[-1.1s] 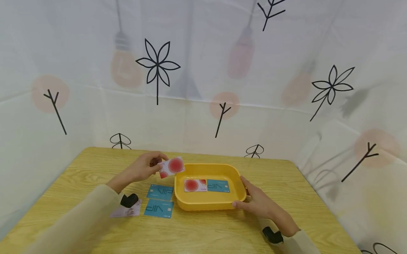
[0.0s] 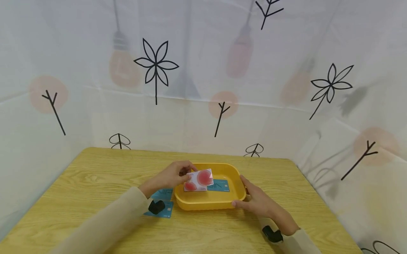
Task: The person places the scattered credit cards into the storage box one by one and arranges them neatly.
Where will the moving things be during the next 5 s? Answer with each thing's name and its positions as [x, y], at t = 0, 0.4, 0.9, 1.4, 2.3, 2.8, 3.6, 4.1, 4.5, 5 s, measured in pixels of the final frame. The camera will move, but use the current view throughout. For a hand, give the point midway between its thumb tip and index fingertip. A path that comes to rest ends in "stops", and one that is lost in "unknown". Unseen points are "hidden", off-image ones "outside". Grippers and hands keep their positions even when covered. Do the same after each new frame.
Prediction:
white card with red circle: [200, 179] [209, 184] [218, 192] [223, 193] [224, 195] [223, 195] stops
left hand: [200, 176] [209, 181] [219, 188] [224, 191] [224, 194] [224, 194] [224, 192] [215, 188] [205, 187] [195, 190]

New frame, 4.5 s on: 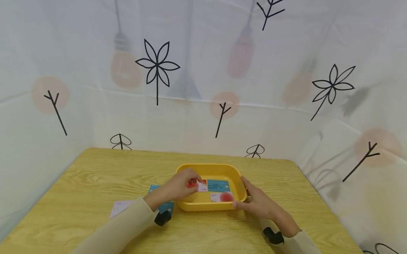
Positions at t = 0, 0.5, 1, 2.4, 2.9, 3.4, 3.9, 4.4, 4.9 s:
teal VIP card: [154, 188] [154, 188] [154, 188] [154, 188] [161, 193] [161, 192] [160, 191] stops
left hand: [206, 188] [195, 190] [181, 185] [163, 192] [161, 192] [160, 193] [159, 192] [159, 191] [158, 186]

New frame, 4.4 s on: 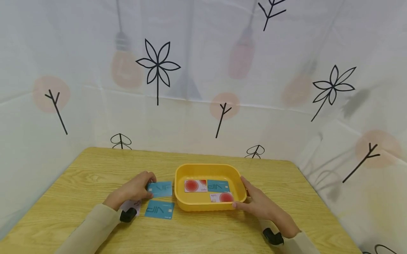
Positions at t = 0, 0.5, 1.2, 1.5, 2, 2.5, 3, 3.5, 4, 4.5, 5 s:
teal VIP card: [160, 189] [159, 188] [160, 188] [161, 187] [159, 182] [159, 176] [161, 172] [169, 173] [187, 176] [193, 182] [195, 186]
left hand: [159, 191] [158, 186] [158, 184] [159, 184] [158, 180] [157, 175] [159, 172] [167, 172] [185, 175] [191, 180] [194, 182]

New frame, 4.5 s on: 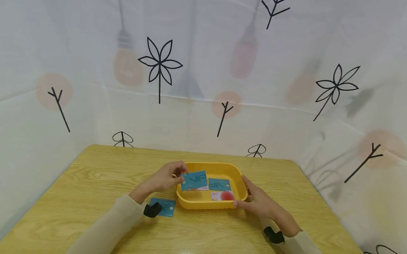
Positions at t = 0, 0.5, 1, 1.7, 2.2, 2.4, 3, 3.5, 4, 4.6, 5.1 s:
teal VIP card: [194, 181] [196, 185] [197, 190] [198, 195] stops
left hand: [192, 178] [195, 181] [198, 185] [200, 189] [200, 191] [200, 191] [200, 191] [200, 190] [194, 183] [175, 190] [159, 196]

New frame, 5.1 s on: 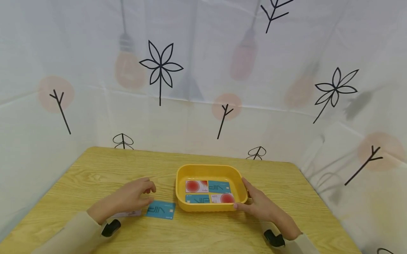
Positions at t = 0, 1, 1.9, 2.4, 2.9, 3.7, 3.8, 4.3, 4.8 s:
pale pink patterned card: [128, 213] [130, 206] [131, 204] [131, 203] [133, 200] [133, 200] [133, 200] [136, 195] [145, 187]
left hand: [159, 198] [140, 208] [135, 206] [136, 204] [140, 201] [141, 202] [141, 202] [143, 197] [154, 188]

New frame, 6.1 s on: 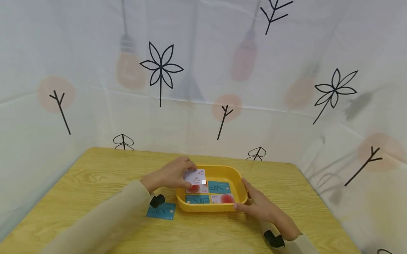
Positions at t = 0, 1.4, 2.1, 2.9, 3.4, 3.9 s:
pale pink patterned card: [194, 177] [220, 179] [222, 185] stops
left hand: [201, 180] [227, 181] [228, 188] [226, 190] [227, 189] [224, 182]

